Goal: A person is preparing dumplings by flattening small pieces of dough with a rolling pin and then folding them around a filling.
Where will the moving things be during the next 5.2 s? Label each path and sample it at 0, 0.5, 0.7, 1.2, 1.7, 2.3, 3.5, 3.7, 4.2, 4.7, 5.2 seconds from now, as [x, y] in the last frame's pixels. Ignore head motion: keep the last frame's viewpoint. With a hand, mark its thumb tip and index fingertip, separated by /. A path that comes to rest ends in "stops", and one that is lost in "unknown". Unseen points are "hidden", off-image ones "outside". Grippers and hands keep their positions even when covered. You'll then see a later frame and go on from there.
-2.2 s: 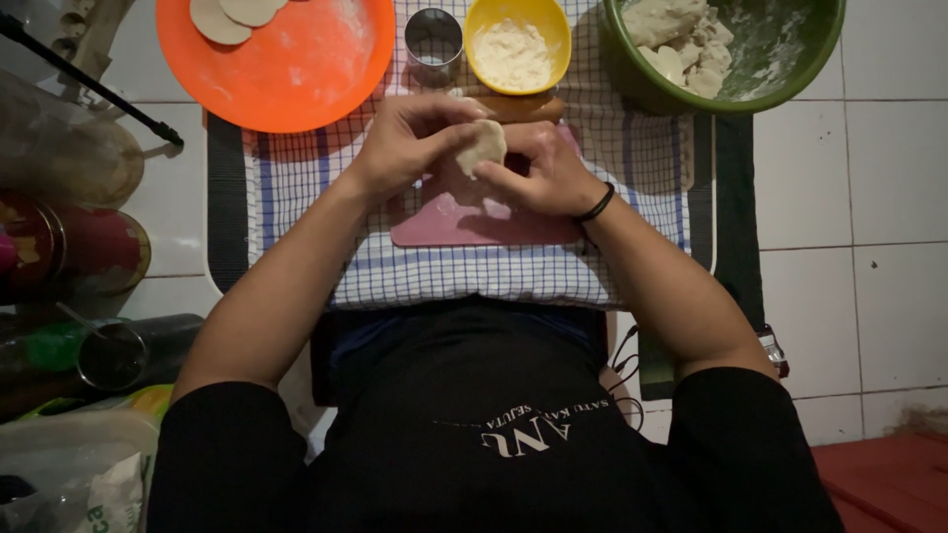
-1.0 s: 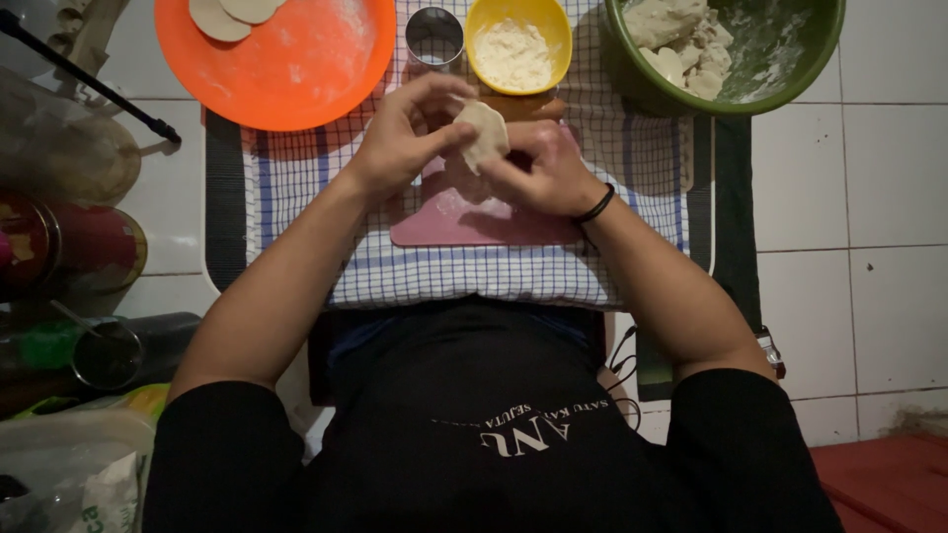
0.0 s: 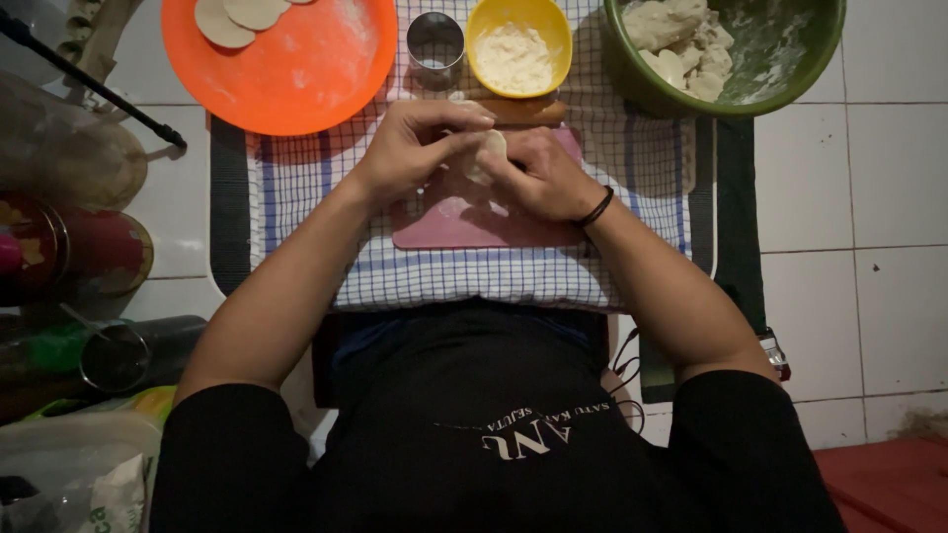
round dough dumpling wrapper: [483, 155] [485, 152] [487, 153] [483, 147] [481, 141] [476, 157] [480, 149] [484, 148] [489, 128] [485, 134] [474, 124]
left hand: [477, 143]/[488, 122] [478, 121]/[481, 109] [479, 131]/[482, 117] [476, 135]/[479, 114] [474, 133]/[479, 109] [480, 141]/[487, 115] [476, 143]/[490, 102] [477, 142]/[486, 98] [468, 130]/[476, 105] [479, 141]/[485, 125] [467, 118]/[465, 113]
right hand: [487, 160]/[502, 180] [474, 181]/[502, 187] [488, 156]/[510, 182] [491, 158]/[499, 173] [489, 160]/[490, 166] [491, 148]/[494, 169] [483, 168]/[489, 169] [485, 156]/[481, 160] [489, 150]/[482, 149] [486, 145]/[490, 147] [478, 180]/[477, 103]

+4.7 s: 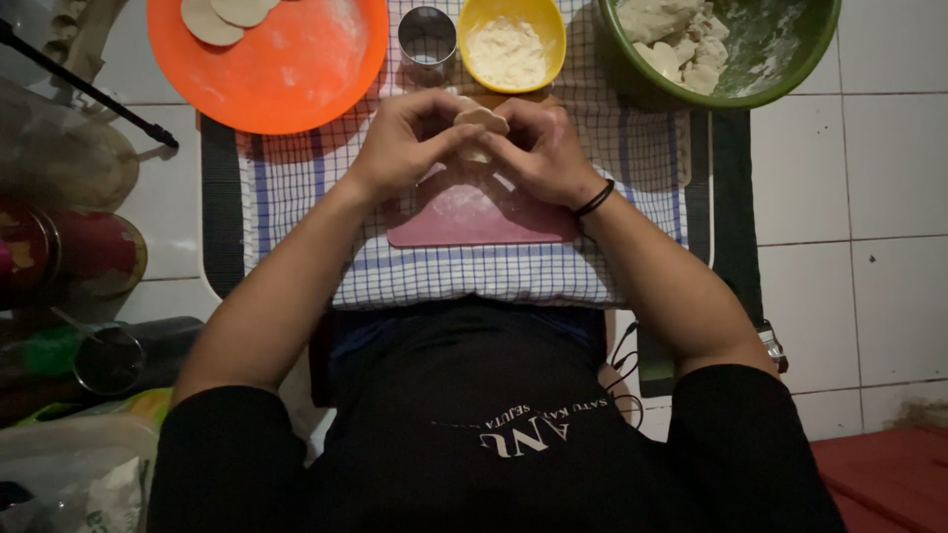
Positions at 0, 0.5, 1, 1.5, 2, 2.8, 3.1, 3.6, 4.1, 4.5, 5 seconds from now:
round dough dumpling wrapper: [480, 130] [468, 120] [473, 120] [475, 121] [473, 121] [471, 116] [471, 112] [472, 114] [482, 126] [480, 135] [482, 125]
left hand: [474, 137]/[479, 121] [461, 114]/[459, 110] [467, 138]/[478, 102] [476, 148]/[481, 107] [478, 142]/[481, 108] [464, 134]/[467, 94] [466, 126]/[467, 97] [467, 124]/[477, 115] [483, 130]/[486, 125] [486, 141]/[489, 129] [479, 129]/[480, 126]
right hand: [481, 141]/[485, 143] [474, 177]/[471, 99] [481, 151]/[478, 114] [472, 146]/[474, 119] [479, 141]/[471, 122] [480, 144]/[472, 101] [478, 134]/[473, 101] [476, 133]/[478, 128] [475, 140]/[479, 135] [477, 147]/[488, 146] [473, 143]/[470, 127]

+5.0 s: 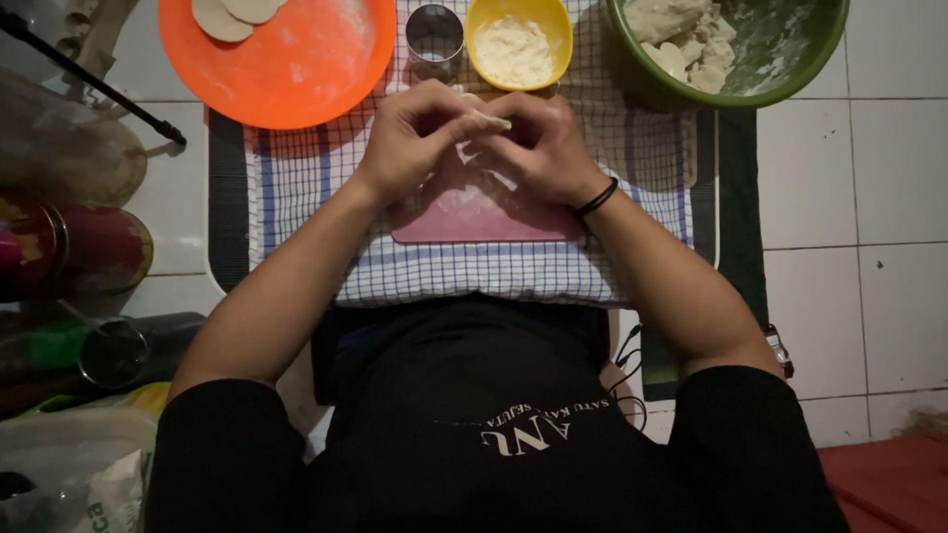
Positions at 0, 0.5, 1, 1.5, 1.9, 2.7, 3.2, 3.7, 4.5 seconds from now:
left hand: [483, 128]/[484, 125] [482, 124]/[473, 135] [475, 120]/[474, 118] [477, 132]/[477, 112] [479, 130]/[484, 123] [477, 123]/[486, 109] [468, 117]/[467, 114] [482, 130]/[482, 123] [485, 129]/[483, 120]
right hand: [477, 143]/[473, 126] [487, 131]/[489, 125] [483, 148]/[473, 106] [488, 130]/[473, 96] [487, 127]/[483, 123] [485, 124]/[479, 112] [482, 139]/[480, 103] [476, 144]/[480, 115] [476, 145]/[471, 95]

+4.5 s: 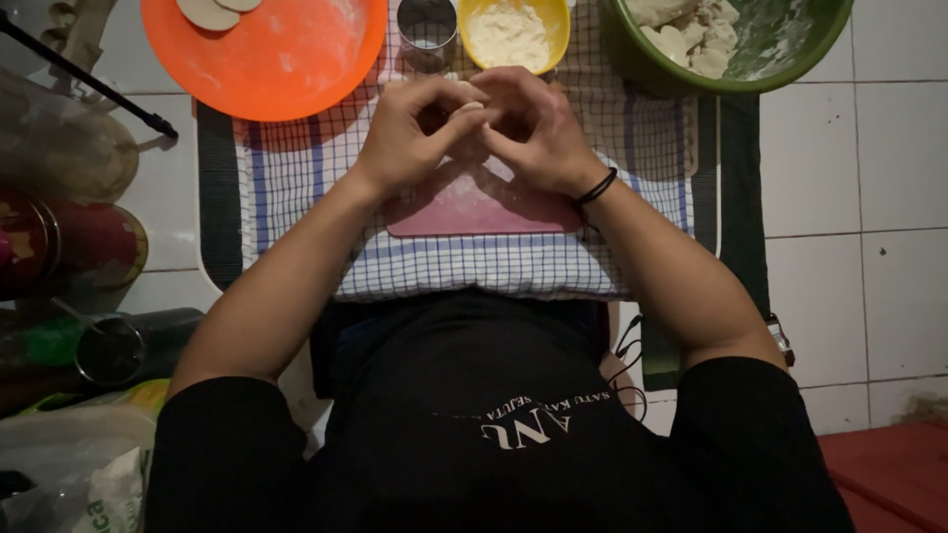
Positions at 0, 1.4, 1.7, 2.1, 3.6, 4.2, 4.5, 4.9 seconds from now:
left hand: [484, 119]/[483, 109] [485, 125]/[479, 141] [483, 126]/[469, 144] [480, 121]/[480, 131] [486, 137]/[475, 141] [492, 112]/[473, 150] [479, 118]/[491, 120] [465, 109]/[475, 100]
right hand: [475, 136]/[470, 84] [485, 119]/[475, 125] [480, 120]/[462, 120] [491, 115]/[470, 112] [488, 117]/[488, 112] [473, 125]/[474, 102] [485, 125]/[481, 106] [497, 124]/[480, 96]

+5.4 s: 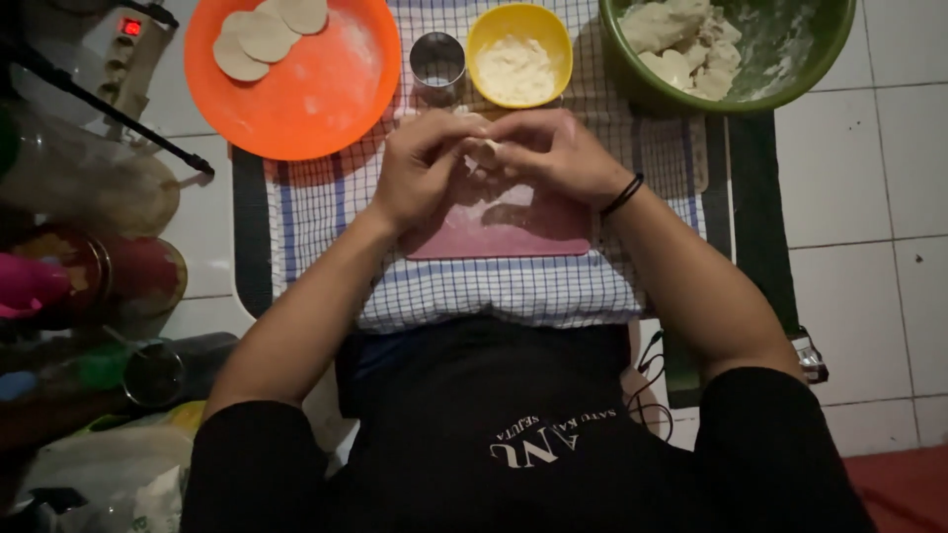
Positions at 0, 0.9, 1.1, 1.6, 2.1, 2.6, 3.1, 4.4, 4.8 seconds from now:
round dough dumpling wrapper: [481, 152] [480, 134] [482, 134] [474, 140] [479, 137] [493, 135] [497, 142] [480, 165] [483, 167]
left hand: [480, 137]/[491, 131] [494, 153]/[486, 145] [493, 146]/[489, 140] [472, 134]/[476, 128] [480, 135]/[482, 136] [490, 161]/[493, 137] [452, 115]/[478, 130] [491, 161]/[491, 114] [493, 167]/[488, 122]
right hand: [489, 161]/[477, 141] [487, 158]/[492, 118] [484, 163]/[479, 114] [490, 171]/[477, 113] [477, 167]/[474, 120] [489, 144]/[493, 137] [495, 149]/[482, 133] [477, 184]/[454, 149] [479, 178]/[457, 129]

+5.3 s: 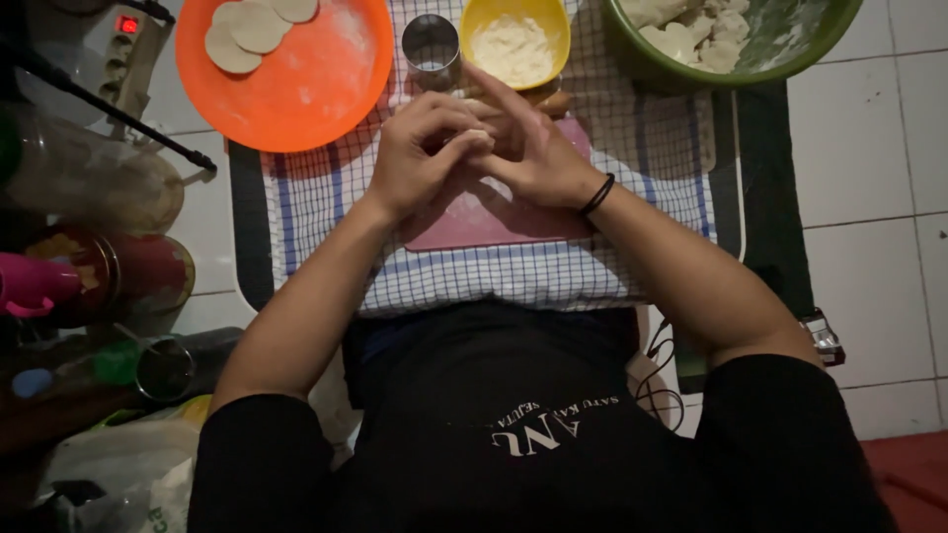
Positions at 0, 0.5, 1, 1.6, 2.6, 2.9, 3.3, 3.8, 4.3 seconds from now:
round dough dumpling wrapper: [478, 142] [471, 138] [471, 127] [470, 139] [469, 139] [474, 136] [472, 134] [443, 109] [450, 112]
left hand: [481, 140]/[483, 134] [469, 133]/[466, 142] [462, 121]/[462, 126] [469, 125]/[462, 140] [470, 134]/[476, 97] [457, 119]/[474, 105] [476, 135]/[479, 153] [431, 97]/[447, 130] [445, 103]/[477, 111]
right hand: [472, 167]/[466, 64] [463, 161]/[457, 110] [467, 152]/[472, 161] [467, 167]/[470, 174] [475, 137]/[486, 167] [482, 133]/[469, 145] [489, 130]/[501, 164] [474, 148]/[479, 158] [469, 143]/[486, 98]

